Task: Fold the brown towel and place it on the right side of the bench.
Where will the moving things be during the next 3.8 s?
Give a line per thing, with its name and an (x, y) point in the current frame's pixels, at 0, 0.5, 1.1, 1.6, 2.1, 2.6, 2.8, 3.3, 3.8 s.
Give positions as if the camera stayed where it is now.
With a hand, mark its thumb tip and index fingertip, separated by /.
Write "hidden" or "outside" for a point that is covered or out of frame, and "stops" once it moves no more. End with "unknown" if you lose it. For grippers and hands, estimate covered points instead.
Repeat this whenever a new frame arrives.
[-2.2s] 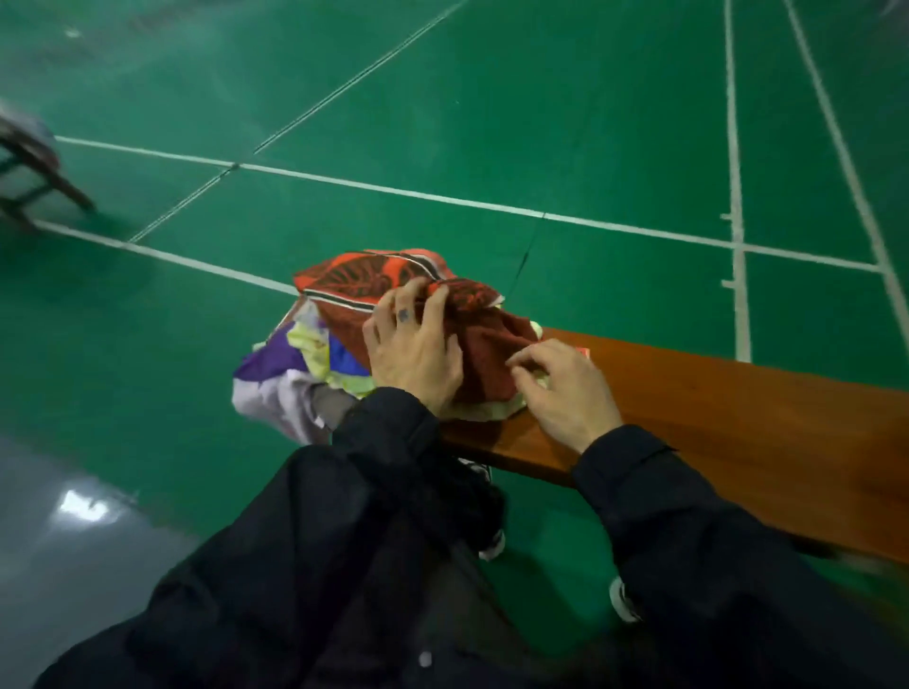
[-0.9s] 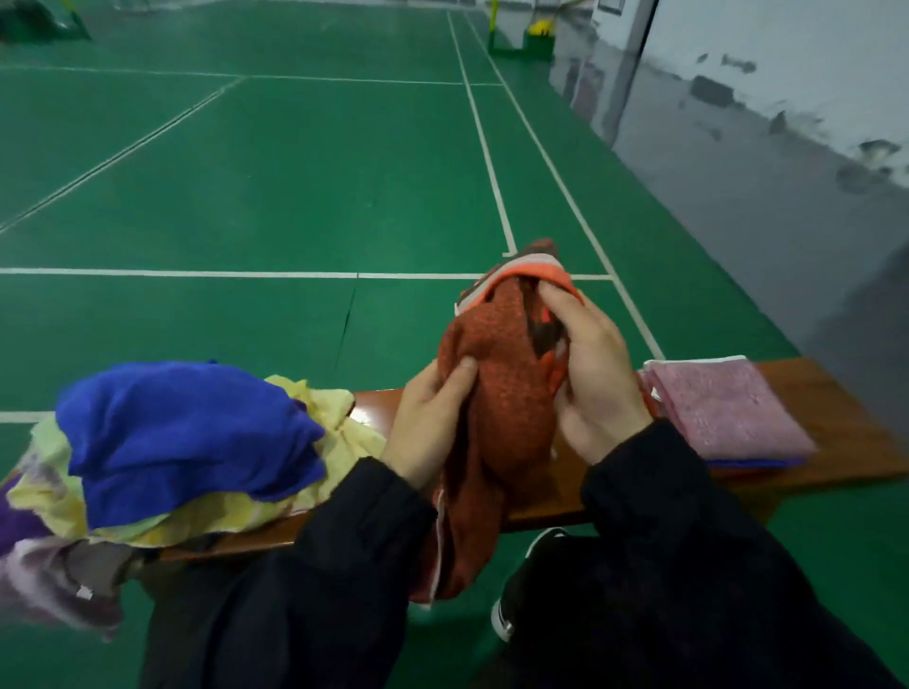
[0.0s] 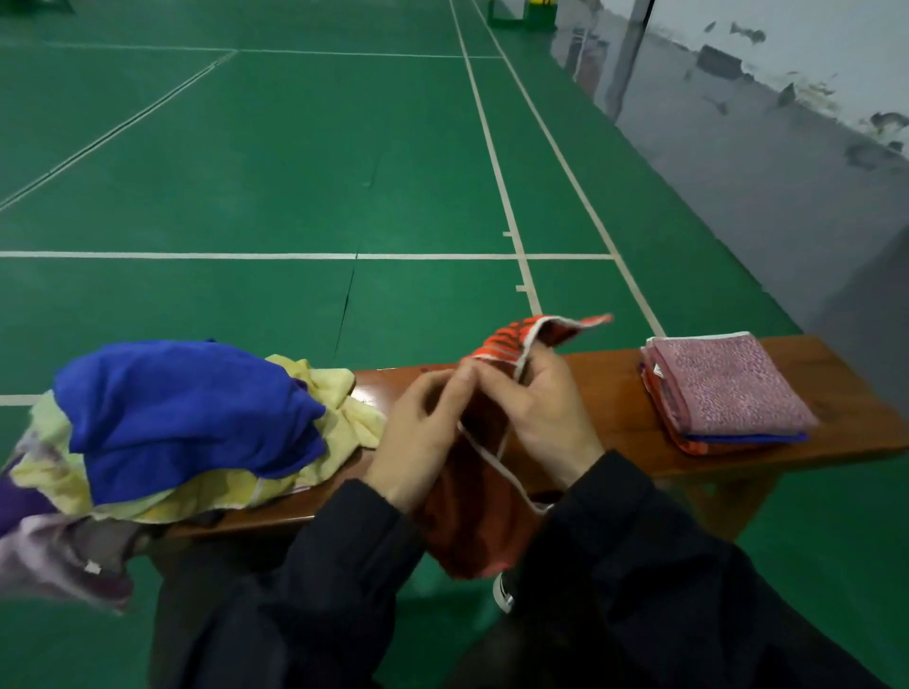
brown patterned towel: (483, 469) (516, 401) (486, 443) (505, 426) (496, 422) (478, 336) (485, 327) (485, 329) (495, 307)
left hand: (478, 367)/(474, 376) (474, 464)/(480, 455) (415, 363)/(440, 399) (410, 424)/(425, 409) (355, 342)/(376, 366) (348, 232)/(365, 248) (313, 245)/(332, 286) (341, 237)/(351, 252) (373, 318)/(347, 239)
right hand: (470, 362)/(475, 366) (604, 239)/(567, 242) (530, 360)/(525, 363) (587, 312)/(573, 320) (615, 303)/(599, 312) (629, 233)/(620, 237) (644, 227)/(638, 250) (662, 211)/(656, 238) (654, 273)/(671, 234)

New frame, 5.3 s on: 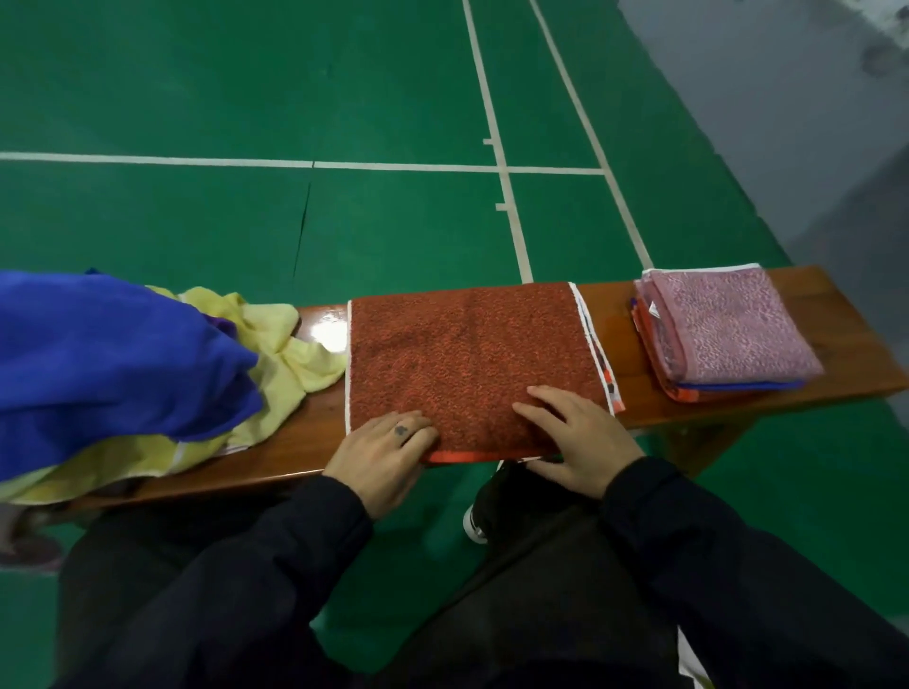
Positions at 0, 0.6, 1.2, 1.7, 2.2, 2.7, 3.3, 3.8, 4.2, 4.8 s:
brown patterned towel: (472, 369) (485, 347) (480, 325) (484, 354) (482, 361) (483, 380) (483, 366) (472, 340) (473, 339) (475, 349)
left hand: (418, 471)/(430, 437) (424, 363)/(424, 357) (396, 363)/(407, 346) (398, 427)/(405, 413) (401, 448)/(395, 432) (380, 480)/(395, 466) (369, 355)/(370, 365) (365, 289)/(353, 316) (438, 366)/(431, 331) (448, 464)/(418, 392)
right hand: (532, 463)/(521, 408) (567, 408)/(547, 392) (606, 337)/(585, 309) (608, 394)/(588, 373) (580, 433)/(578, 400) (612, 447)/(600, 435) (607, 315)/(608, 318) (561, 268)/(570, 285) (510, 321)/(512, 297) (477, 425)/(446, 386)

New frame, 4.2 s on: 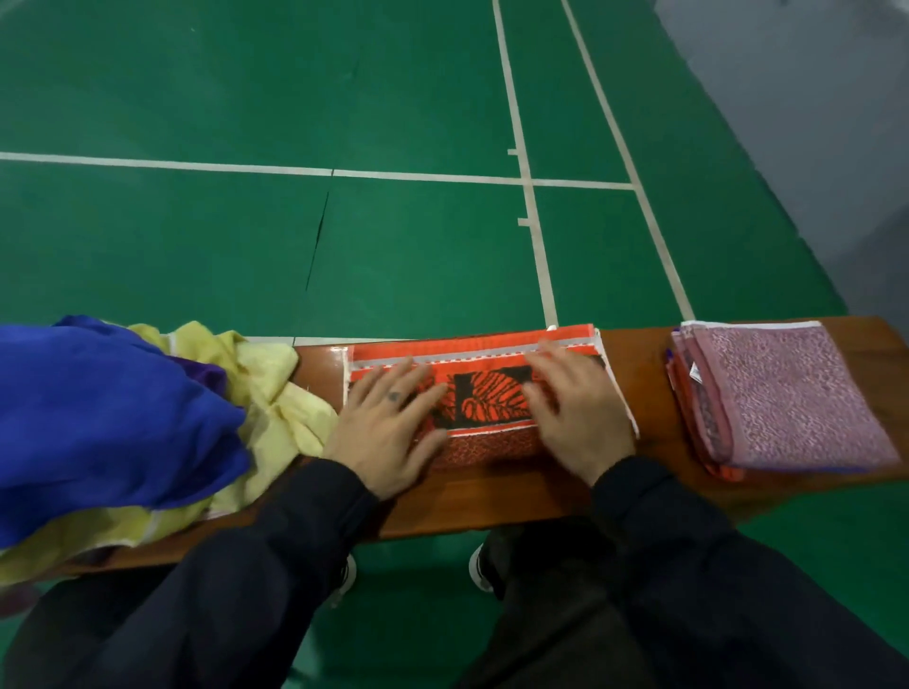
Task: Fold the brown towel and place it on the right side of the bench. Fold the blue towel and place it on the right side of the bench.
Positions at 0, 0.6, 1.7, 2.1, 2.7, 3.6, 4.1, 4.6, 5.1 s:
brown patterned towel: (486, 398) (487, 409) (550, 471) (548, 432) (550, 419) (709, 391) (782, 393) (770, 409) (770, 409)
left hand: (445, 429)/(440, 384) (450, 543)/(421, 452) (500, 513)/(504, 489) (506, 379)/(490, 378) (564, 458)/(559, 404) (630, 374)/(614, 304) (755, 420)/(728, 368) (662, 392)/(665, 389) (211, 453)/(198, 409)
right hand: (528, 380)/(532, 350) (485, 498)/(454, 446) (598, 475)/(589, 468) (603, 407)/(605, 432) (592, 418)/(620, 387) (777, 384)/(810, 348) (825, 396)/(831, 361) (688, 413)/(674, 411) (311, 434)/(301, 435)

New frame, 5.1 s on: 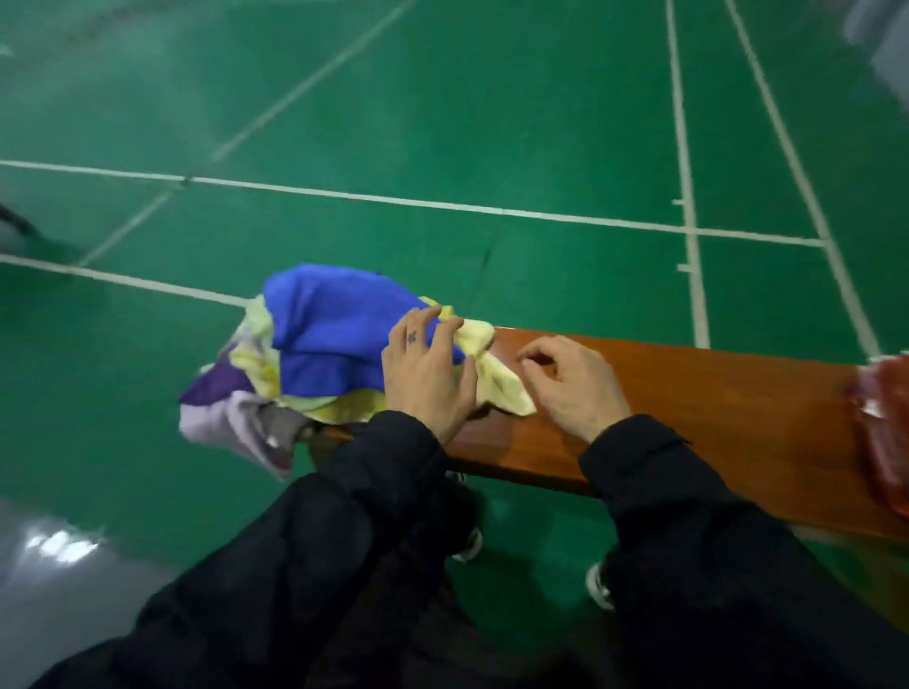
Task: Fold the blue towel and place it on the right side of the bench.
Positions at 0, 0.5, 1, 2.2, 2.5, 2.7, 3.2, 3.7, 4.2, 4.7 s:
blue towel: (341, 330) (337, 324) (362, 312) (688, 351) (651, 376) (653, 356) (671, 352) (642, 425) (625, 411) (624, 409)
left hand: (465, 359)/(457, 333) (373, 366)/(380, 350) (386, 270)/(394, 262) (636, 324)/(643, 321) (578, 293)/(577, 297) (583, 277)/(559, 282) (563, 370)/(539, 369) (543, 412)/(534, 419) (530, 362)/(518, 377) (536, 357)/(517, 372)
right hand: (527, 362)/(518, 364) (429, 371)/(420, 366) (404, 354)/(464, 253) (686, 281)/(686, 277) (719, 320)/(707, 318) (809, 296)/(790, 287) (842, 409)/(842, 386) (790, 438)/(775, 431) (741, 380)/(745, 393) (739, 379)/(747, 405)

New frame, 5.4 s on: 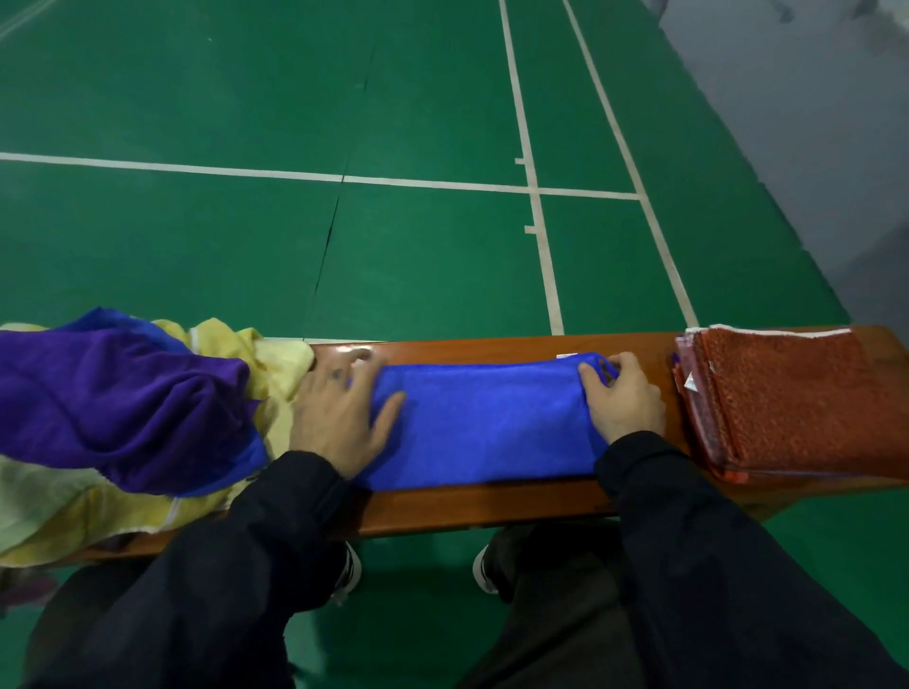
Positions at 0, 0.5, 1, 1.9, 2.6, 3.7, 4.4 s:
blue towel: (480, 422) (486, 411) (511, 430) (495, 441) (483, 439) (487, 435) (481, 419)
left hand: (399, 392)/(376, 365) (446, 532)/(439, 447) (472, 572)/(487, 536) (442, 563)/(464, 544) (452, 462)/(450, 496) (418, 425)/(430, 465) (427, 364)/(424, 407)
right hand: (588, 366)/(607, 368) (496, 470)/(491, 436) (487, 499)/(480, 488) (497, 582)/(473, 491) (539, 488)/(535, 461) (545, 418)/(533, 447) (516, 382)/(516, 374)

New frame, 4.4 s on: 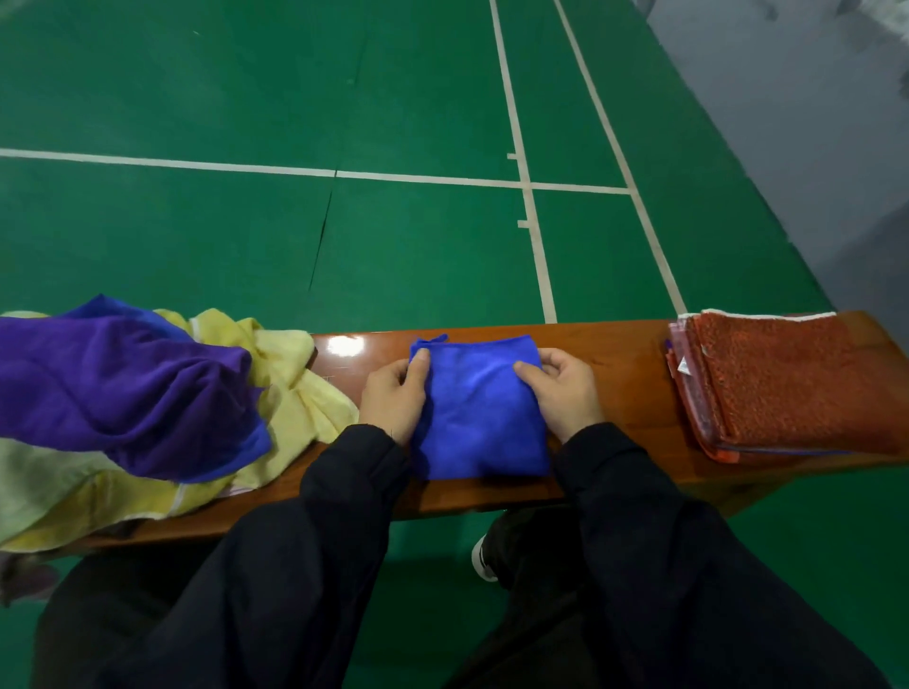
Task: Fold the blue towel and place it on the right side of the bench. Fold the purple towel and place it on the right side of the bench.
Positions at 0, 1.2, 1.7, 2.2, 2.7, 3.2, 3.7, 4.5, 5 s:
blue towel: (480, 408) (493, 424) (748, 378) (793, 360) (805, 380) stops
purple towel: (131, 388) (131, 388) (131, 388) (131, 388) (131, 388) (131, 388) (85, 394) (409, 397) (376, 440)
left hand: (428, 351)/(426, 393) (443, 405)/(414, 352) (710, 386)/(683, 316) (779, 397)/(755, 350) (654, 370)/(661, 382) (304, 411)/(304, 395) (86, 419)/(96, 399) (334, 317)/(337, 346) (376, 346)/(398, 311)
right hand: (515, 368)/(516, 360) (531, 393)/(546, 364) (816, 365)/(839, 330) (802, 384)/(792, 360) (689, 387)/(670, 379) (342, 403)/(329, 401) (241, 437)/(219, 427) (438, 329)/(445, 311) (389, 450)/(420, 350)

